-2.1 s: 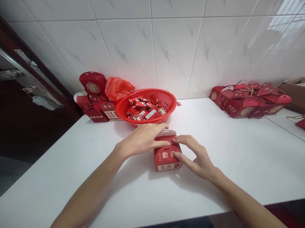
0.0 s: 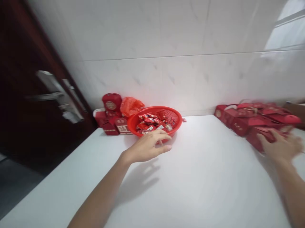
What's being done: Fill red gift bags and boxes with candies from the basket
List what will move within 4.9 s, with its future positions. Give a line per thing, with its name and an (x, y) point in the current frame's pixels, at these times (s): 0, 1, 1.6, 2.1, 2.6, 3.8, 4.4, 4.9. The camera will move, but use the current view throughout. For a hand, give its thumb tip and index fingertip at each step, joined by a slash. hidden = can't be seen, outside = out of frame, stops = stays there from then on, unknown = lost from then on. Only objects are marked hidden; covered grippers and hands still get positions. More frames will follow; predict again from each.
small red gift box with gold characters: (264, 139) hidden hidden hidden (251, 136) stops
red gift box with rope handle: (122, 125) (122, 125) (104, 135) (145, 153) (136, 183) stops
orange-red plastic bag: (132, 106) (132, 106) (122, 113) (148, 121) (155, 120) (133, 103) (137, 104) (126, 110)
left hand: (171, 147)/(171, 142) (115, 125)/(117, 118) (100, 121)/(99, 121) (125, 143)/(125, 143) (146, 134)/(149, 125) (138, 111)/(132, 103) (142, 115)/(141, 100) (130, 114)/(128, 114)

